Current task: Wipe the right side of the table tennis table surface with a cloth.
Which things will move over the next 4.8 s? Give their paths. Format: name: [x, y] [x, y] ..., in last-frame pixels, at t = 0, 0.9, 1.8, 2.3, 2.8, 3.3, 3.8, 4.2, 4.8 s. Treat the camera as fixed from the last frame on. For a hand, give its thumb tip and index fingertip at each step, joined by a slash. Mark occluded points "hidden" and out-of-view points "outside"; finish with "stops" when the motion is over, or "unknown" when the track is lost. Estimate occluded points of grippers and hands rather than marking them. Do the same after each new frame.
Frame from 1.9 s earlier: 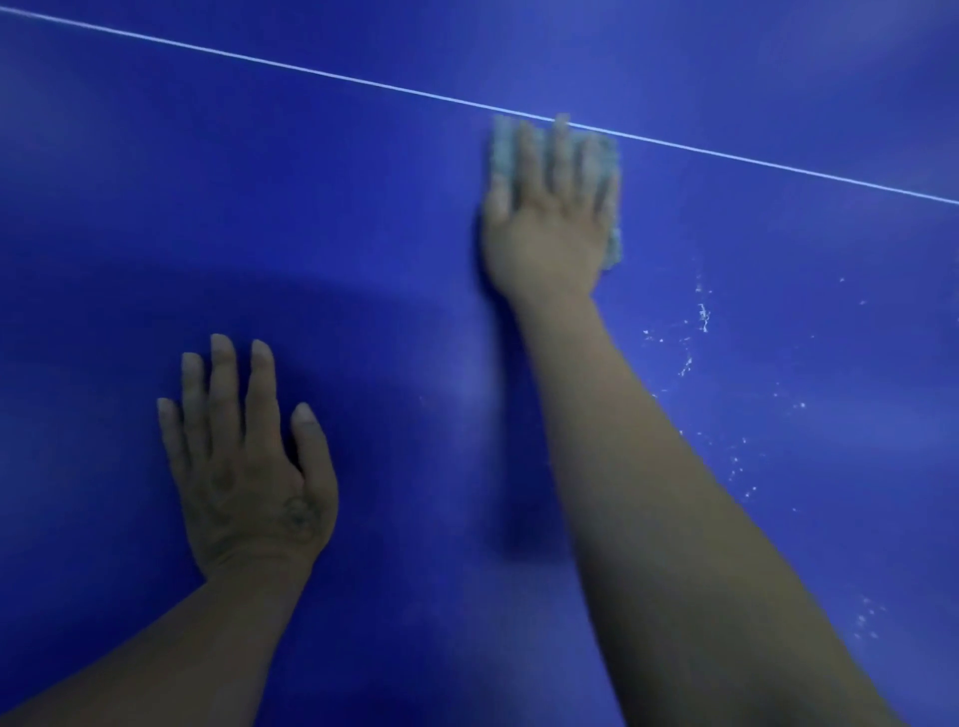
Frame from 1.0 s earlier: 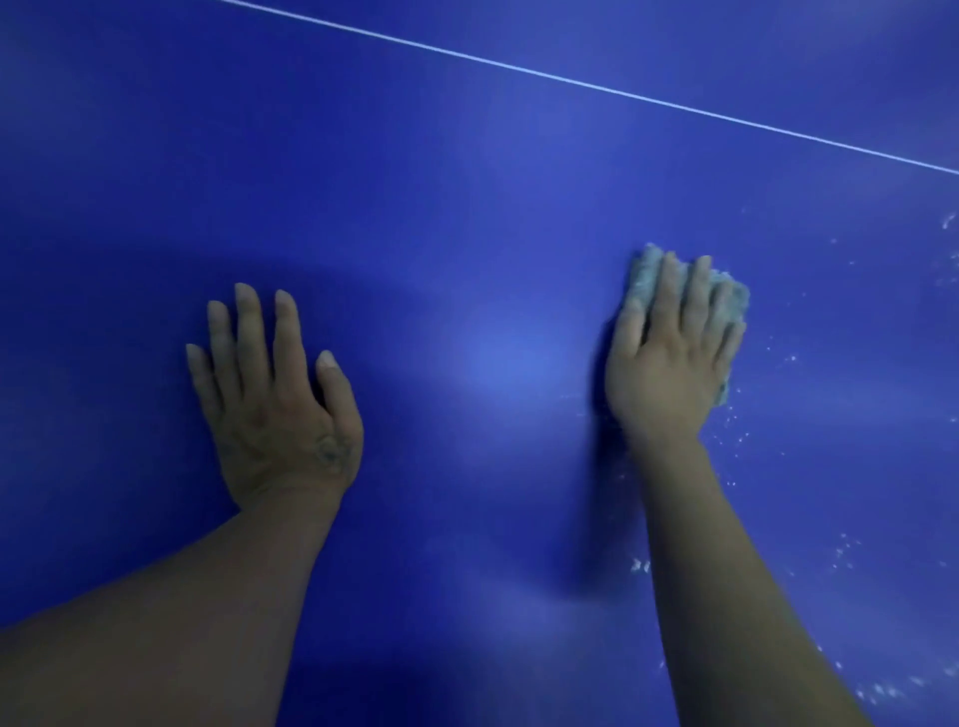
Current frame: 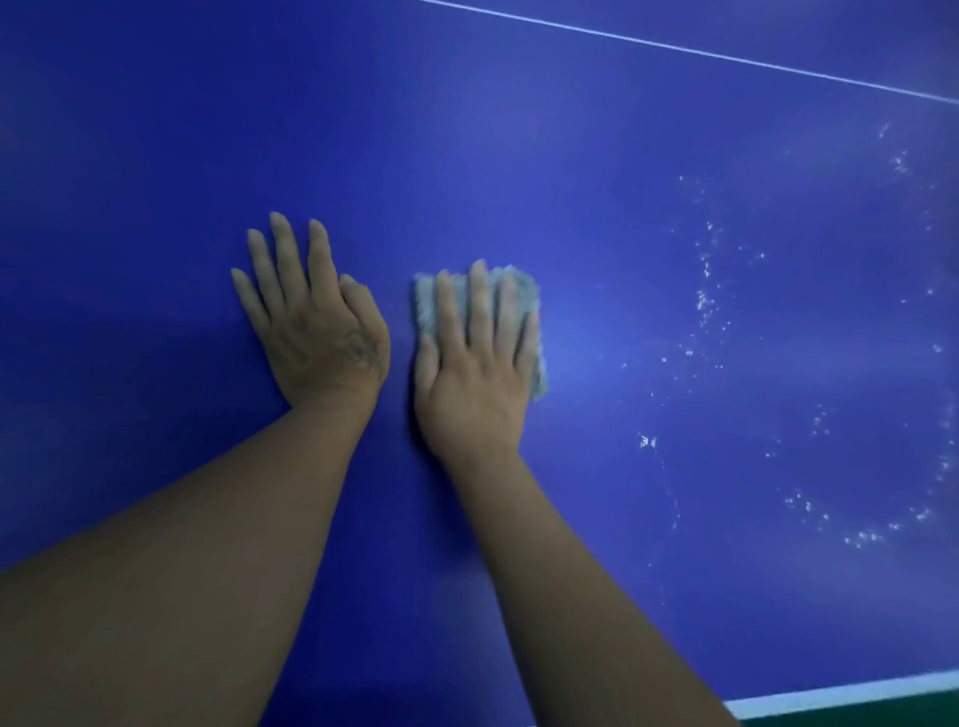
light blue cloth: [479, 333] [539, 438] [643, 469] [546, 602] [675, 491] [719, 628] [600, 631] [789, 519] [692, 377]
left hand: [337, 276]/[300, 220] [354, 447]/[342, 384] [398, 550]/[360, 495] [389, 554]/[361, 498] [388, 555]/[361, 497] [392, 565]/[362, 506] [397, 565]/[368, 510] [516, 537]/[467, 495] [487, 540]/[463, 492]
right hand: [437, 328]/[455, 277] [498, 448]/[505, 391] [602, 485]/[600, 429] [506, 641]/[501, 576] [631, 488]/[657, 434] [677, 633]/[682, 572] [558, 656]/[556, 588] [756, 524]/[752, 471] [661, 390]/[650, 337]

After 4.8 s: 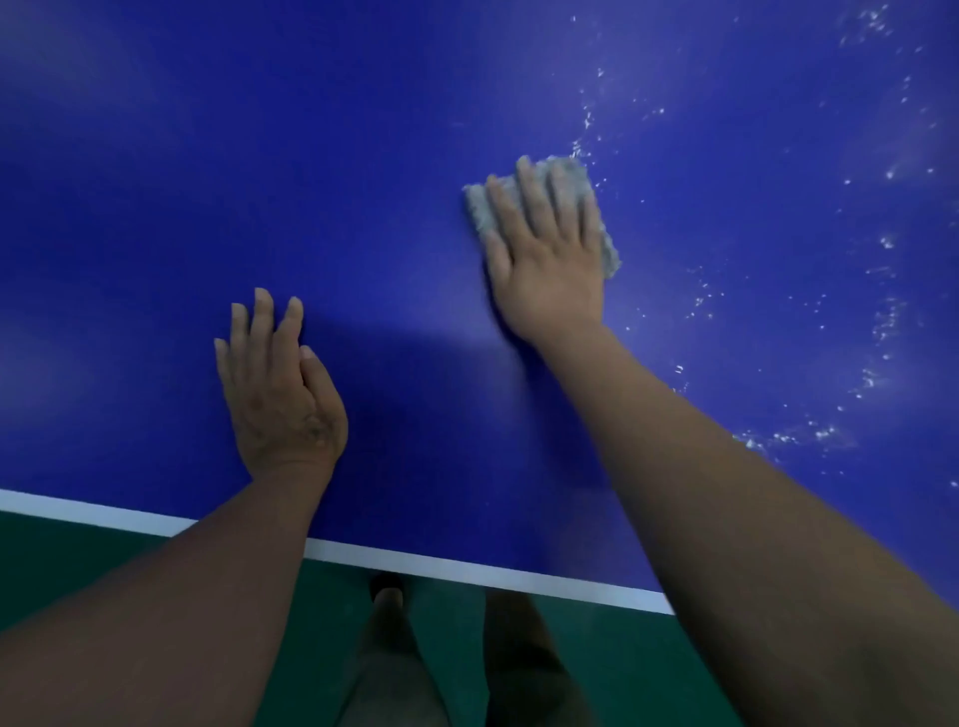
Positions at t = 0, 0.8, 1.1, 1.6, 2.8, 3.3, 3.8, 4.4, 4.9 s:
light blue cloth: [541, 225] [644, 406] [585, 522] [581, 314] [532, 205] [610, 160] [561, 56] [641, 125] outside
left hand: [290, 348]/[278, 302] [290, 351]/[279, 303] [293, 350]/[278, 301] [286, 351]/[277, 304] [390, 213]/[336, 170] [389, 211]/[337, 170] [390, 210]/[339, 170] [428, 149]/[366, 110] [440, 141]/[376, 107]
right hand: [496, 229]/[502, 179] [600, 419]/[603, 362] [544, 559]/[526, 501] [539, 323]/[547, 271] [495, 224]/[505, 163] [575, 172]/[599, 112] [522, 63]/[553, 6] [627, 146]/[617, 90] outside

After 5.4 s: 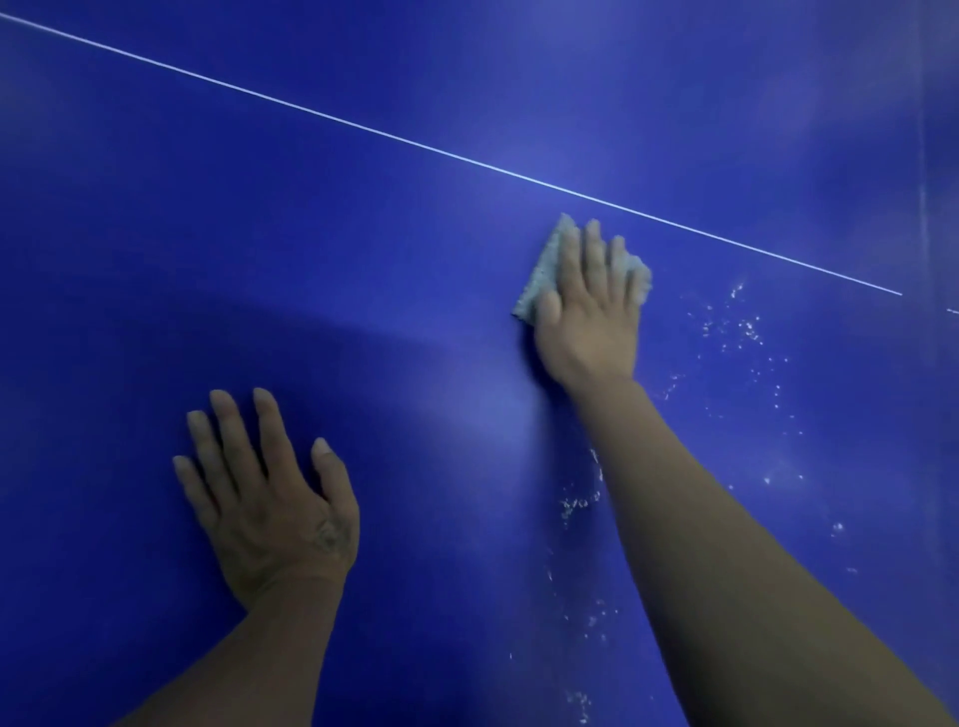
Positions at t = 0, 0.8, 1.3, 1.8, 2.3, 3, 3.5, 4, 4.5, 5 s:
light blue cloth: [584, 283] [689, 340] [653, 311] [561, 460] [653, 354] [560, 344] [536, 578] [493, 551] [315, 389] [480, 564]
left hand: [315, 444]/[243, 397] [315, 446]/[245, 399] [317, 445]/[248, 398] [316, 448]/[245, 399] [313, 447]/[247, 401] [327, 627]/[272, 566] [327, 624]/[270, 567] [326, 623]/[271, 571] [317, 623]/[264, 576] [306, 625]/[252, 584]
right hand: [554, 286]/[580, 227] [693, 376]/[676, 301] [635, 310]/[661, 255] [520, 477]/[537, 411] [629, 350]/[673, 305] [527, 334]/[579, 289] [501, 601]/[520, 521] [456, 570]/[469, 498] [270, 429]/[233, 370] [461, 600]/[438, 519]

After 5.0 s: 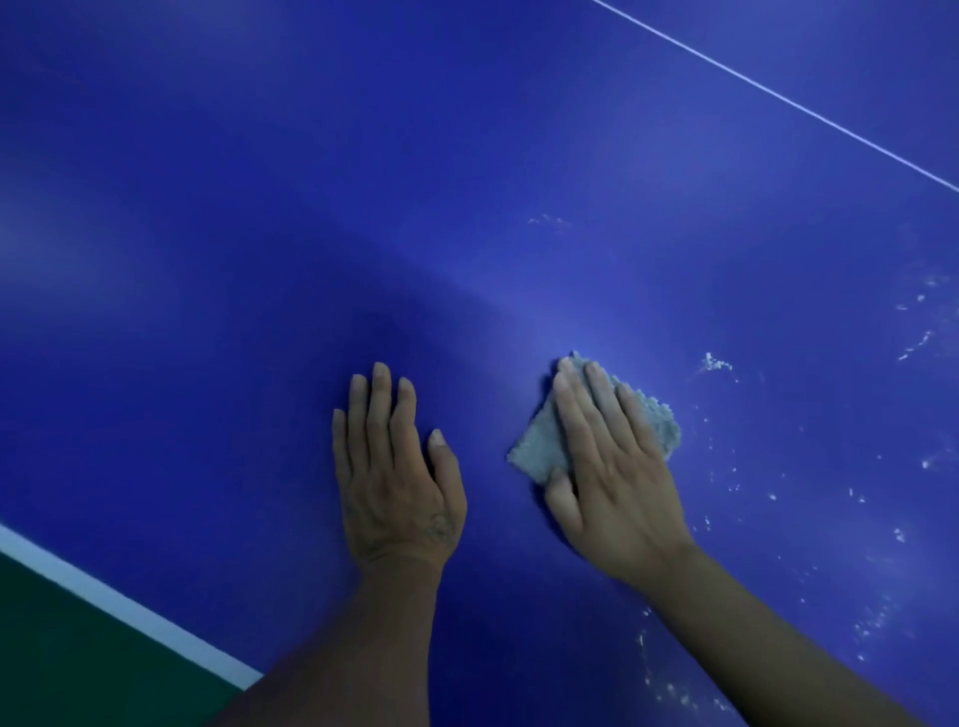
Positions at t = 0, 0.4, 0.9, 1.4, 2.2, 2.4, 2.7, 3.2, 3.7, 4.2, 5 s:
light blue cloth: [592, 432] [473, 237] [783, 383] [689, 498] [709, 588] [605, 558] [470, 399] [728, 438] [653, 627] outside outside
left hand: [424, 432]/[389, 383] [426, 433]/[391, 384] [426, 431]/[391, 385] [390, 464]/[398, 387] [389, 463]/[396, 388] [365, 453]/[342, 377] [338, 458]/[319, 385] [339, 458]/[318, 386] [346, 462]/[320, 388] [441, 512]/[414, 428] [589, 574]/[583, 496]
right hand: [563, 460]/[563, 378] [418, 242]/[444, 181] [746, 363]/[821, 322] [633, 481]/[696, 433] [663, 568]/[726, 529] [560, 546]/[600, 488] [422, 401]/[446, 336] [692, 418]/[747, 374] [607, 611]/[650, 552] outside/[617, 669] outside

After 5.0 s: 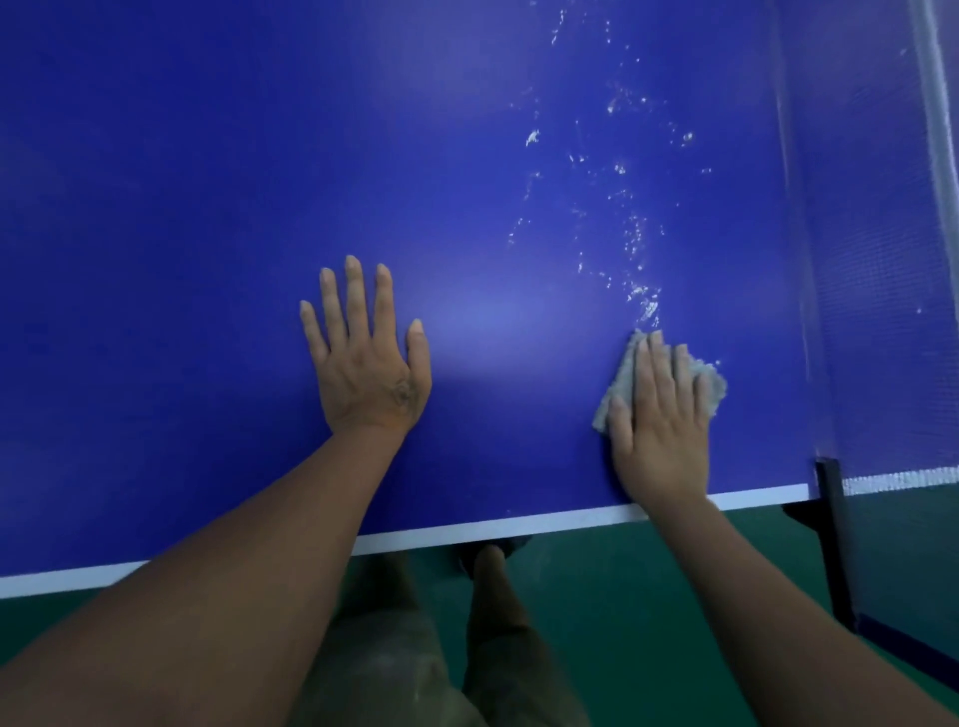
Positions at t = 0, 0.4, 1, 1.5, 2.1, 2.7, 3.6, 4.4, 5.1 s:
light blue cloth: [659, 393] [438, 390] [646, 393] [643, 360] [528, 364] [541, 222] [545, 167] [514, 68] outside
left hand: [410, 319]/[368, 265] [281, 302]/[257, 256] [361, 287]/[305, 242] [385, 272]/[331, 225] [365, 267]/[333, 223] [358, 269]/[334, 224] [362, 265]/[330, 220] [396, 138]/[347, 95] [404, 140]/[350, 98]
right hand: [628, 395]/[655, 345] [395, 397]/[425, 338] [607, 392]/[639, 342] [607, 370]/[623, 318] [492, 392]/[498, 331] [509, 253]/[504, 192] [513, 185]/[524, 126] [505, 88]/[503, 29] outside

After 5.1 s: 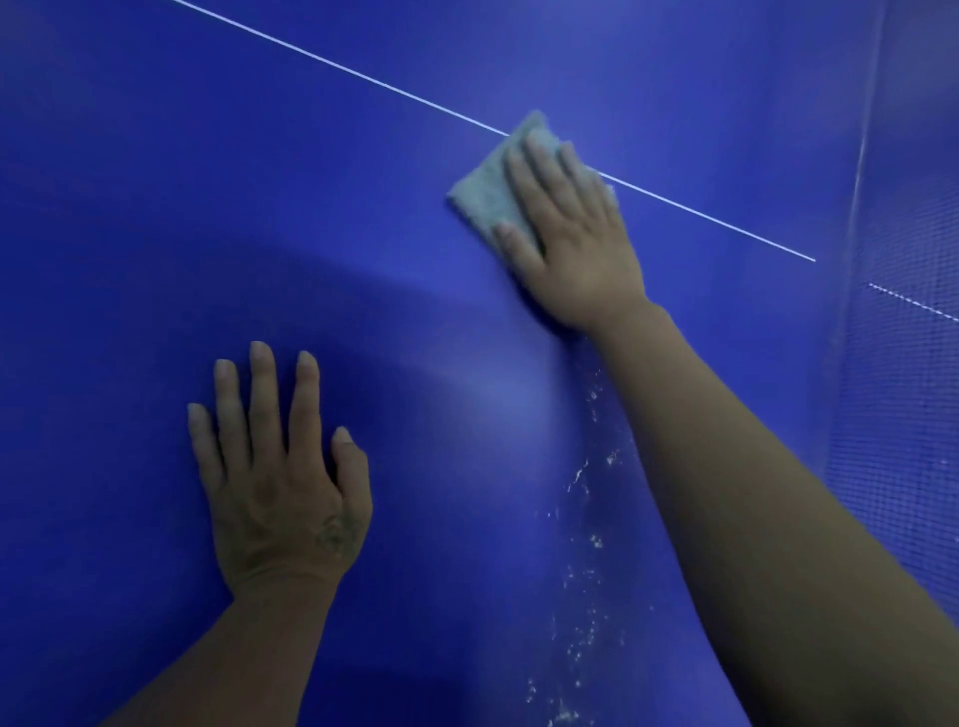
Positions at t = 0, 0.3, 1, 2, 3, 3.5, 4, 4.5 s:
light blue cloth: [529, 195] [612, 352] [707, 361] [765, 387] [754, 338] [662, 536] [606, 403] [633, 361]
left hand: [332, 432]/[283, 357] [336, 431]/[285, 359] [340, 427]/[288, 356] [332, 429]/[291, 359] [360, 525]/[309, 452] stops
right hand: [508, 222]/[524, 154] [592, 377]/[624, 312] [672, 369]/[728, 323] [738, 368]/[809, 362] [721, 333]/[771, 295] [619, 536]/[677, 481] [566, 406]/[619, 349] [591, 369]/[632, 307]

